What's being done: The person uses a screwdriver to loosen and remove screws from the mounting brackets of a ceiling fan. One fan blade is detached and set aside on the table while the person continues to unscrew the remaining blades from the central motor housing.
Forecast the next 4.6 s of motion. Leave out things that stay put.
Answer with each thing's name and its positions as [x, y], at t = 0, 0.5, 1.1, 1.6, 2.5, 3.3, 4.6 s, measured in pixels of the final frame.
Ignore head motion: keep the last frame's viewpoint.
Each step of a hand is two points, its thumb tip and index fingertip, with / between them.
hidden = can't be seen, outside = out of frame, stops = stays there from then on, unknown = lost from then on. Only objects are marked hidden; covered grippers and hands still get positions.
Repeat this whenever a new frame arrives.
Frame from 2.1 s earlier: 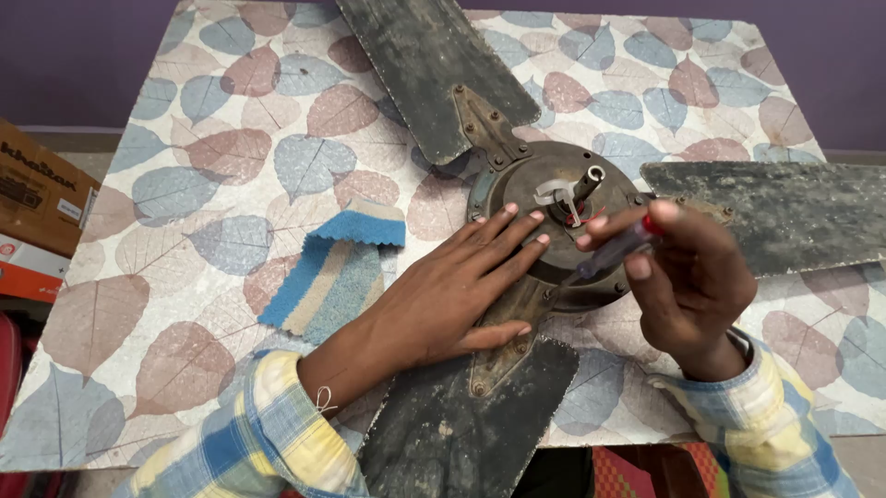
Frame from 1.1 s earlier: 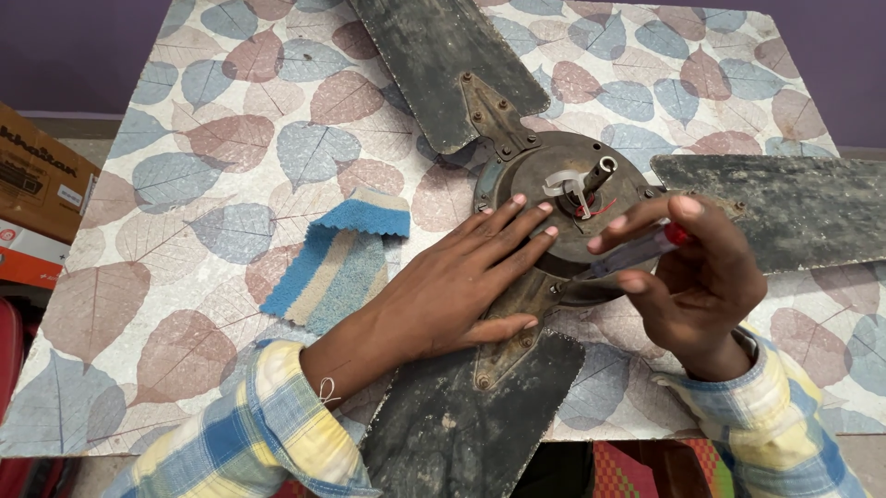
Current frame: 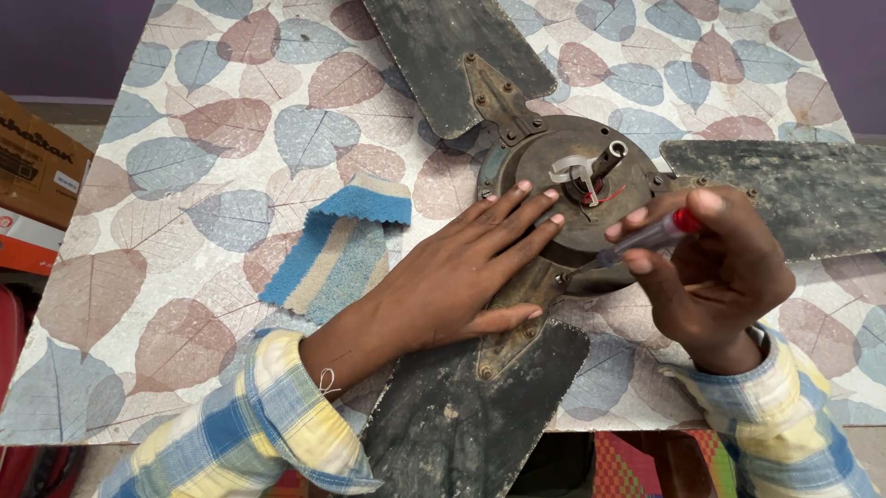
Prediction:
screwdriver with clear handle and red cap: [638, 241] [646, 237] [637, 246] [667, 241] [597, 293] [626, 246] [594, 333]
dark fan blade with metal bracket: [464, 415] [464, 415] [464, 415] [464, 415] [464, 415] [464, 415] [460, 450]
small metal screw: [559, 278] [560, 278] [557, 279] [554, 278] hidden [572, 234] hidden
right hand: [640, 249]/[698, 180] [654, 241]/[701, 177] [635, 256]/[692, 190] [678, 244]/[750, 180] [563, 289]/[557, 273] [591, 237]/[588, 221] [552, 352]/[541, 354]

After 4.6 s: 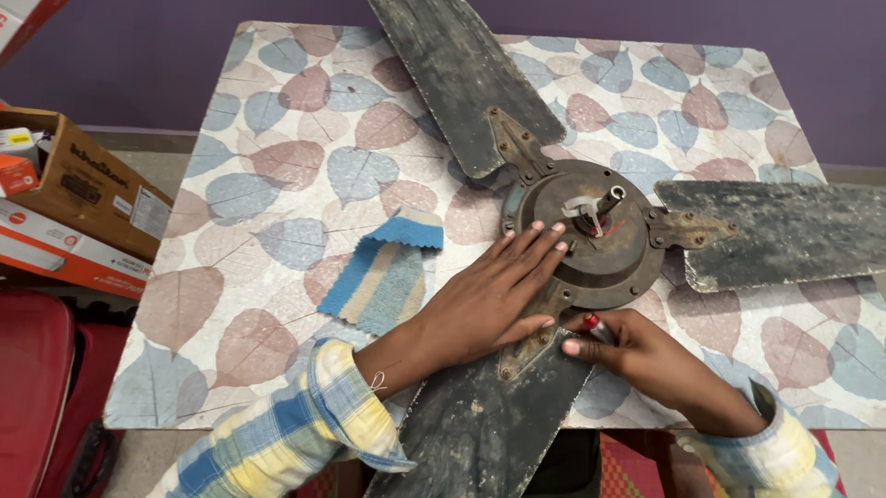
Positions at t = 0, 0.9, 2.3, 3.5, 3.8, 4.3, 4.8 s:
screwdriver with clear handle and red cap: [598, 328] [462, 161] [379, 188] [588, 328] [588, 328] [554, 316] [708, 182]
dark fan blade with metal bracket: [482, 422] [350, 359] [346, 333] [239, 232] stops
ceiling fan motor housing with attached blades: [581, 231] [581, 231] [581, 231] [542, 202] [551, 202] [550, 197] [559, 200]
left hand: [555, 325]/[562, 241] [374, 218]/[355, 150] [370, 192]/[362, 146] [520, 332]/[534, 263] [499, 313]/[522, 256] [469, 262]/[474, 209] [536, 260]/[531, 184]
right hand: [562, 346]/[553, 351] [441, 177]/[450, 197] [397, 179]/[378, 136] [608, 316]/[595, 255] [593, 321]/[581, 264] [576, 315]/[531, 272] [701, 161]/[690, 144]

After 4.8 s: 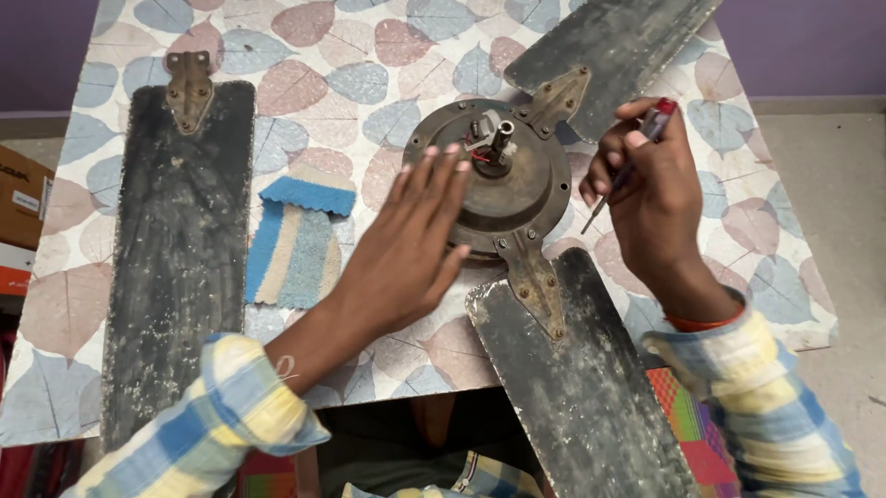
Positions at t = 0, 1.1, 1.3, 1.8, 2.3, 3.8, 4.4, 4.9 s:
screwdriver with clear handle and red cap: [633, 158] [532, 177] [535, 181] [522, 197] [535, 181] [508, 198] [517, 197] [514, 194]
ceiling fan motor housing with attached blades: [487, 176] [433, 170] [434, 168] [435, 167] [435, 170] [439, 163] [439, 167] [443, 170]
left hand: [467, 242]/[455, 160] [465, 235]/[456, 150] [455, 231]/[455, 151] [458, 234]/[454, 155] [474, 245]/[456, 159] [460, 241]/[465, 167] [466, 240]/[459, 159] [475, 250]/[472, 170]
right hand: [628, 131]/[617, 112] [560, 191]/[578, 129] [560, 202]/[583, 138] [529, 218]/[560, 145] [550, 191]/[588, 111] [526, 213]/[547, 153] [518, 221]/[570, 161] [516, 206]/[561, 153]

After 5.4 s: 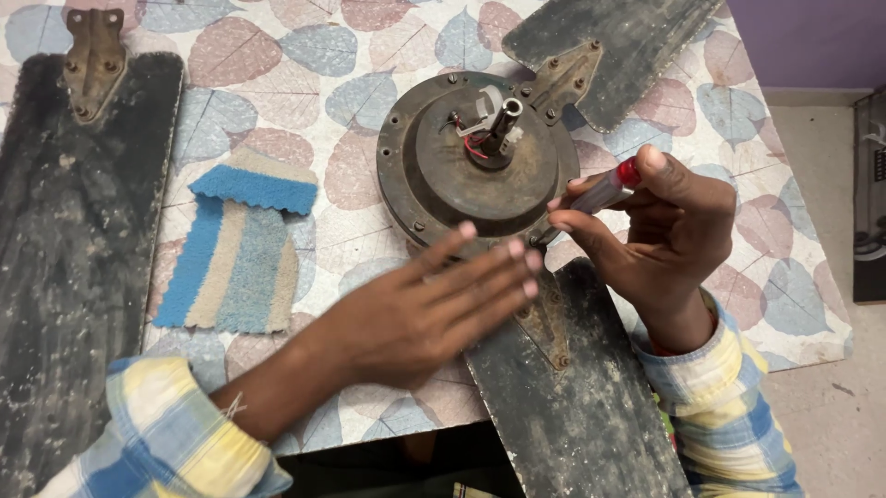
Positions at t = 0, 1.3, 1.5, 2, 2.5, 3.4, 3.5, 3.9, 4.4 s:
screwdriver with clear handle and red cap: [591, 199] [577, 186] [610, 171] [630, 184] [611, 96] [594, 190] [591, 194] [596, 199] [586, 205]
ceiling fan motor housing with attached blades: [479, 160] [479, 160] [479, 160] [475, 157] [467, 171] [461, 163] [461, 165] [469, 161] [471, 156]
left hand: [478, 321]/[528, 286] [523, 362]/[555, 331] [523, 358]/[558, 327] [521, 346]/[559, 321] [560, 372]/[601, 324] [559, 340]/[585, 304] [550, 328]/[569, 279] [521, 300]/[532, 244] [527, 352]/[487, 232]
right hand: [569, 222]/[649, 162] [569, 202]/[613, 135] [595, 175]/[659, 109] [612, 185]/[670, 134] [594, 108]/[646, 40] [572, 208]/[643, 141] [570, 211]/[639, 147] [574, 213]/[640, 152] [568, 219]/[625, 168]

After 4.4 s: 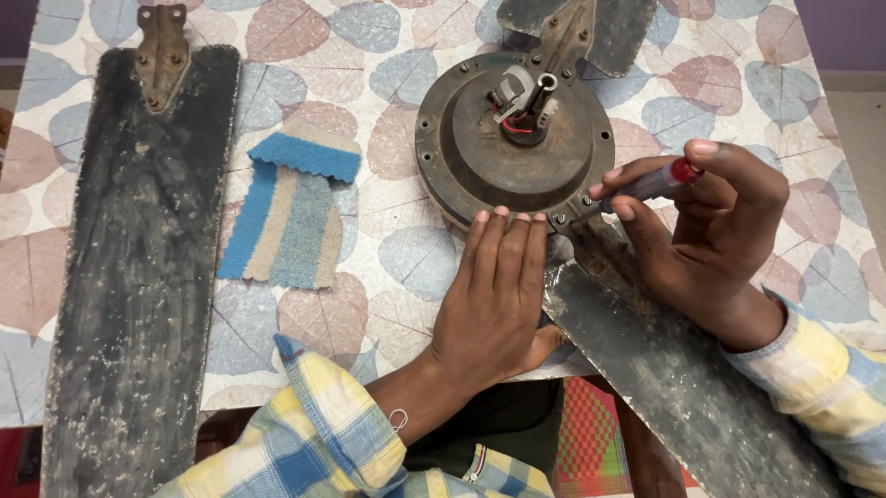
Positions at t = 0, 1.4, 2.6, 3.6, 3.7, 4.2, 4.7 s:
screwdriver with clear handle and red cap: [642, 187] [659, 171] [640, 155] [653, 174] [652, 170] [652, 165] [638, 158]
left hand: [565, 336]/[531, 216] [564, 334]/[537, 222] [572, 292]/[542, 219] [577, 319]/[541, 221] [575, 320]/[540, 223] [576, 315]/[543, 222] [574, 323]/[541, 221]
right hand: [620, 202]/[689, 148] [630, 194]/[722, 139] [625, 177]/[685, 104] [632, 202]/[713, 145] [633, 190]/[713, 132] [635, 184]/[705, 123] [624, 176]/[686, 117]

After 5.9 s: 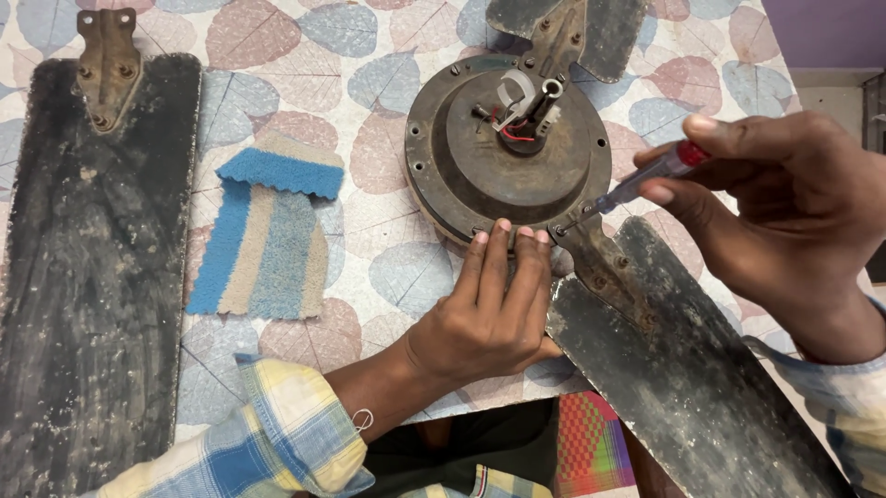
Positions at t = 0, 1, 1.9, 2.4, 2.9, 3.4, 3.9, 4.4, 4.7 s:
screwdriver with clear handle and red cap: [634, 185] [641, 198] [646, 184] [642, 181] [652, 188] [644, 189] [629, 187] [632, 180] [641, 180]
right hand: [662, 182]/[701, 132] [703, 168]/[698, 164] [677, 163]/[691, 137] [685, 158]/[680, 127] [688, 173]/[712, 135] [673, 185]/[684, 142] [685, 163]/[670, 149] [663, 171]/[682, 122] [666, 167]/[697, 121]

